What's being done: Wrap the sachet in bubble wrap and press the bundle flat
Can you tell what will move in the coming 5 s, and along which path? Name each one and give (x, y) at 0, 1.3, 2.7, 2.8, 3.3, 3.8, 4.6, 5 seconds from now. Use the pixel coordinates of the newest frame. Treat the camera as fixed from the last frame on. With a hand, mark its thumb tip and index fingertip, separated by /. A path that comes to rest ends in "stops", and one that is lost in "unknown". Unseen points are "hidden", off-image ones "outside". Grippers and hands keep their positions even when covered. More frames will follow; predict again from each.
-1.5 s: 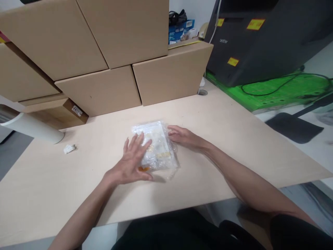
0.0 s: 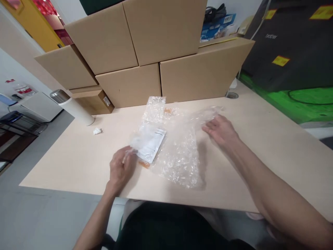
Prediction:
white sachet with yellow print: (150, 144) (145, 145) (133, 143) (145, 138) (151, 135) (164, 137) (181, 128) (177, 156)
clear bubble wrap sheet: (172, 142) (168, 140) (160, 138) (164, 135) (169, 130) (176, 132) (183, 124) (179, 157)
left hand: (130, 154)/(131, 151) (130, 147)/(129, 153) (119, 138)/(130, 135) (135, 141)/(142, 134) (160, 146)/(157, 137) (150, 132)/(150, 123) (192, 141)/(193, 131) (171, 130)/(175, 118)

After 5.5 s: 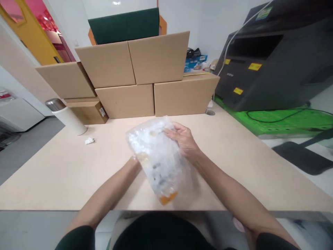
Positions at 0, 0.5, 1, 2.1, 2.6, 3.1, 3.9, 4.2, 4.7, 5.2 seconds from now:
white sachet with yellow print: (156, 156) (160, 152) (156, 144) (155, 135) (154, 136) (154, 136) (150, 138) (151, 138) (156, 138) (160, 140)
clear bubble wrap sheet: (159, 160) (162, 156) (159, 151) stops
right hand: (164, 131)/(165, 130) (165, 132)/(172, 136) (163, 131)/(168, 131) (168, 159)/(165, 133) (166, 161)/(166, 132) (166, 161)/(165, 133) (159, 162)/(158, 136) (159, 161)/(159, 135) (164, 161)/(163, 135) (172, 138)/(169, 136)

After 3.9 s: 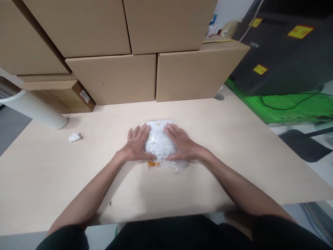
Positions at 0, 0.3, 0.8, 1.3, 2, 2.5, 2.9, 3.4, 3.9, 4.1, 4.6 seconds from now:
white sachet with yellow print: (160, 140) (162, 140) (169, 141) (180, 149) (184, 147) (171, 168) (171, 168) (162, 163) (112, 174) (111, 173) (103, 195)
clear bubble wrap sheet: (162, 145) (160, 145) (161, 143) (162, 146) (163, 146) (162, 140) (159, 137) (159, 135) (160, 138) (158, 142) (156, 140)
left hand: (155, 158)/(151, 126) (154, 159)/(149, 126) (152, 159)/(147, 125) (161, 174)/(158, 136) (141, 143)/(140, 127) (125, 162)/(103, 150) (98, 174)/(75, 168) (140, 153)/(137, 158) (103, 163)/(100, 170) (105, 162)/(103, 168) (105, 157)/(102, 160)
right hand: (165, 160)/(162, 128) (166, 160)/(163, 128) (173, 161)/(168, 128) (181, 133)/(176, 129) (181, 138)/(180, 131) (191, 134)/(191, 128) (200, 128)/(200, 121) (197, 130)/(197, 123) (198, 128)/(198, 122) (188, 127)/(185, 119) (119, 163)/(117, 159)

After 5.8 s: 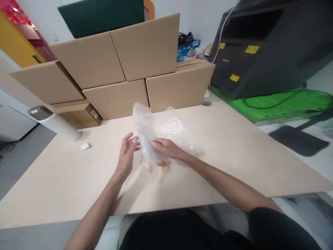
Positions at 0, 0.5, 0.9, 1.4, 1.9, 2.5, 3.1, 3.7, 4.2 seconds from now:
white sachet with yellow print: (148, 144) (177, 133) (176, 133) (165, 155) (151, 142) (150, 138) (152, 136) (151, 140) (147, 143)
clear bubble wrap sheet: (163, 138) (175, 133) (173, 132) (170, 160) (158, 146) stops
left hand: (134, 139)/(133, 135) (185, 148)/(185, 136) (185, 148)/(184, 136) (135, 134)/(154, 134) (146, 136)/(141, 130) (153, 160)/(146, 133) (152, 161)/(144, 133) (151, 161)/(144, 134) (150, 152)/(141, 132)
right hand: (151, 142)/(154, 149) (189, 134)/(187, 131) (172, 126)/(177, 127) (169, 134)/(169, 132) (158, 133)/(156, 127) (166, 157)/(159, 132) (167, 158)/(160, 133) (169, 158)/(163, 133) (168, 145)/(168, 130)

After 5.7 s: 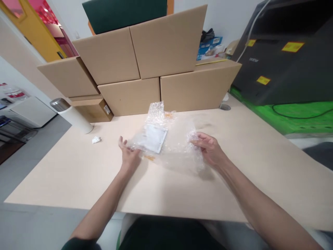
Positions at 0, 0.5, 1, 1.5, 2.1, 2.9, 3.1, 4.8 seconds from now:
white sachet with yellow print: (155, 138) (155, 138) (149, 154) (119, 159) (112, 163) (149, 149) (150, 148) (200, 198)
clear bubble wrap sheet: (166, 139) (164, 143) (166, 145) (167, 145) (166, 147) (169, 141) (169, 141) (195, 186)
left hand: (140, 147)/(125, 136) (113, 161)/(100, 153) (146, 151)/(141, 159) (119, 156)/(117, 163) (117, 155)/(114, 156) (164, 151)/(163, 151) (161, 152)/(161, 150) (173, 150)/(177, 137)
right hand: (192, 141)/(193, 140) (200, 141)/(201, 138) (199, 143)/(201, 140) (201, 144)/(202, 141) (132, 167)/(133, 155) (165, 148)/(166, 150) (162, 146)/(161, 148) (190, 167)/(192, 165)

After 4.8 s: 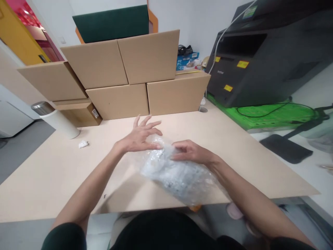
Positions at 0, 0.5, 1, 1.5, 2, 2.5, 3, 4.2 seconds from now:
white sachet with yellow print: (174, 172) (154, 153) (164, 153) (158, 148) stops
clear bubble wrap sheet: (177, 174) (157, 160) (165, 158) (161, 153) stops
right hand: (173, 158)/(174, 157) (162, 138)/(163, 138) (168, 137)/(165, 136) (164, 133)/(169, 139) (163, 137)/(165, 131) (164, 162)/(161, 136) unknown

